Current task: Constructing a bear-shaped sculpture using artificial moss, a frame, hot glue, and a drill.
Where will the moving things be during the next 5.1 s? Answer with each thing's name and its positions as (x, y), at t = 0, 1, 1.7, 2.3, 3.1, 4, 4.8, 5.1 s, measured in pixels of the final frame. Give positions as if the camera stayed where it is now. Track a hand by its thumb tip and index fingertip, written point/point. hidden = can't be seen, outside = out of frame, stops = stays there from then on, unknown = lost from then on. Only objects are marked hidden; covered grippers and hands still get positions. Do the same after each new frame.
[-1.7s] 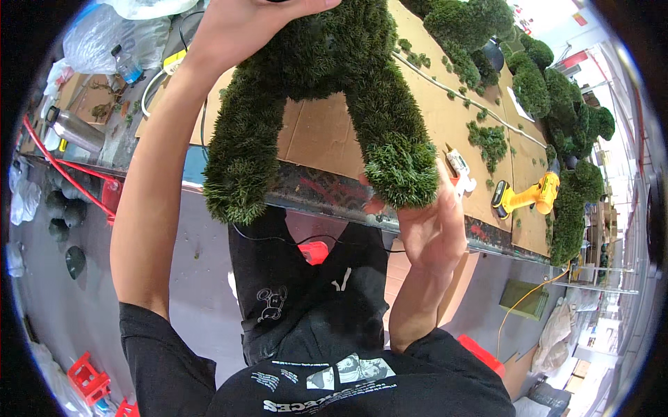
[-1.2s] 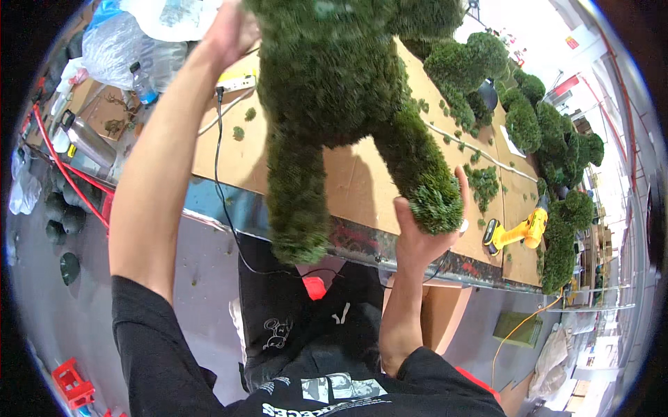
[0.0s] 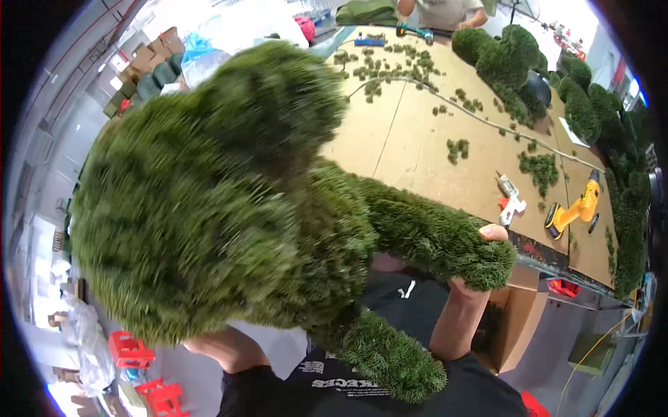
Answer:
moss-covered bear sculpture: (303, 229) (312, 256) (346, 270) (320, 270) (306, 266) (316, 257) (313, 264) (312, 263)
left hand: (186, 286)/(209, 239) (242, 274)/(257, 256) (307, 307)/(311, 291) (251, 312)/(259, 300) (287, 300)/(277, 272) (267, 289)/(274, 281) (285, 302)/(270, 283) (278, 297)/(270, 281)
right hand: (449, 276)/(480, 229) (419, 252)/(436, 196) (451, 261)/(460, 208) (422, 257)/(432, 206) (491, 245)/(454, 165) (514, 229)/(511, 229) (495, 211)/(490, 211) (494, 212)/(490, 211)

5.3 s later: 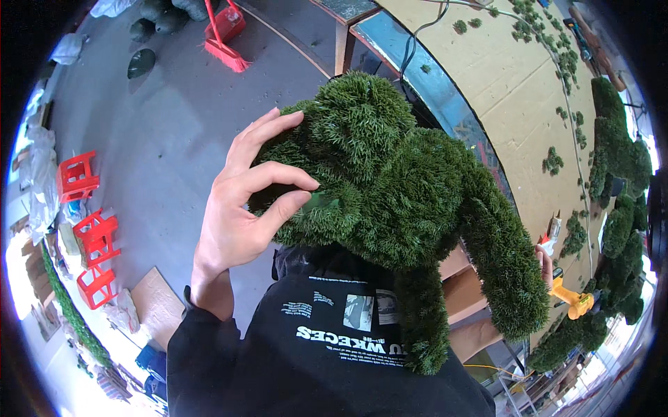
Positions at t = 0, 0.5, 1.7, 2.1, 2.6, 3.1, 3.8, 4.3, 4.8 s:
moss-covered bear sculpture: (395, 198) (412, 198) (412, 203) (397, 207) (370, 180) (369, 174) (371, 173) (362, 173) (370, 175)
yellow cordless drill: (572, 299) (572, 299) (592, 299) (615, 327) (488, 316) (481, 303) (460, 309) (426, 309) (463, 342)
left hand: (299, 200)/(307, 184) (286, 195)/(296, 182) (303, 203)/(331, 192) (316, 192)/(340, 183) (318, 189)/(338, 182) (315, 192)/(336, 182) (314, 188)/(333, 180) (310, 188)/(329, 181) (309, 185)/(333, 176)
right hand: (541, 254)/(536, 247) (533, 263)/(529, 258) (621, 296)/(626, 289) (568, 235)/(584, 201) (472, 320)/(493, 271) (472, 305)/(486, 254) (457, 316)/(481, 265) (436, 304)/(458, 256) (446, 325)/(484, 292)

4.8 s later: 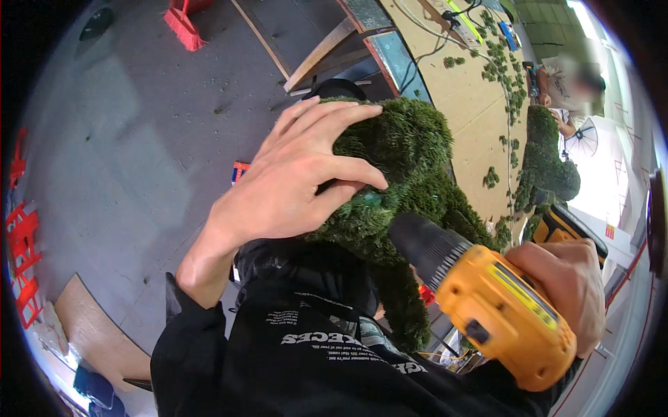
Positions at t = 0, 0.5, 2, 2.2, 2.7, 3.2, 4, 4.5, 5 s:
moss-covered bear sculpture: (412, 188) (417, 193) (415, 193) (415, 193) (416, 193) (417, 193) (408, 187) (423, 188) (412, 203)
yellow cordless drill: (499, 304) (502, 280) (490, 281) (492, 284) (494, 282) (493, 284) (481, 284) (487, 289) (560, 316)
left hand: (340, 188)/(373, 182) (329, 192)/(369, 185) (321, 198)/(371, 190) unknown
right hand: (488, 296)/(508, 271) (481, 279)/(493, 259) (480, 281)/(488, 257) (480, 284)/(489, 257) (477, 280)/(487, 255) (477, 281)/(487, 255) (478, 278)/(493, 260) (482, 290)/(497, 267) (532, 318)/(544, 293)

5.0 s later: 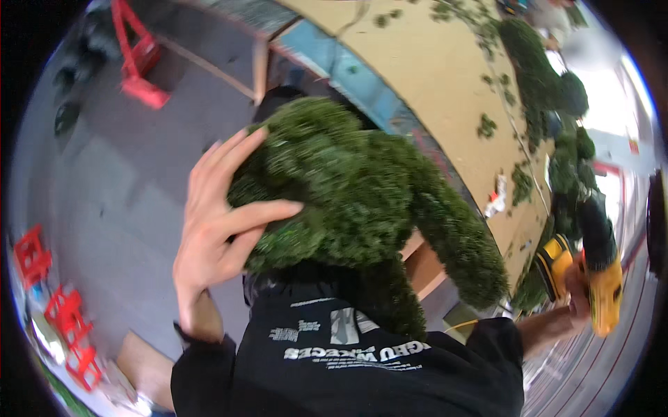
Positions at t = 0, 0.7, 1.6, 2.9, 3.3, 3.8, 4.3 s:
moss-covered bear sculpture: (355, 203) (340, 203) (358, 203) (321, 197) stops
yellow cordless drill: (590, 273) (536, 245) (516, 242) stops
white hot glue gun: (497, 196) (497, 196) (496, 198) (337, 260) (326, 249) stops
left hand: (241, 237)/(273, 212) (220, 228)/(246, 215) (249, 237)/(272, 219) (266, 225)/(299, 210) stops
right hand: (558, 279)/(568, 246) (518, 238)/(524, 238) (488, 190)/(483, 203) (418, 230)/(407, 211) (403, 222)/(399, 205) (400, 224)/(396, 204) (404, 225)/(401, 206)

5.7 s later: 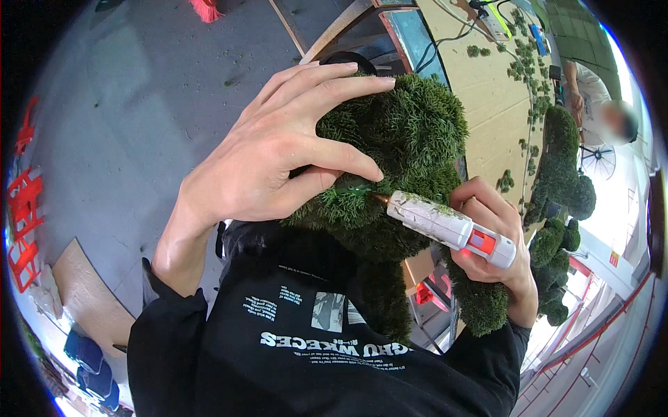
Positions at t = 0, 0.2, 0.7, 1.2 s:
moss-covered bear sculpture: (407, 175) (409, 176) (413, 180) (423, 193)
white hot glue gun: (447, 226) (447, 227) (444, 232) (570, 241)
right hand: (447, 242)/(462, 224) (445, 242)/(462, 225) (449, 248)/(461, 228) (555, 244)/(538, 218)

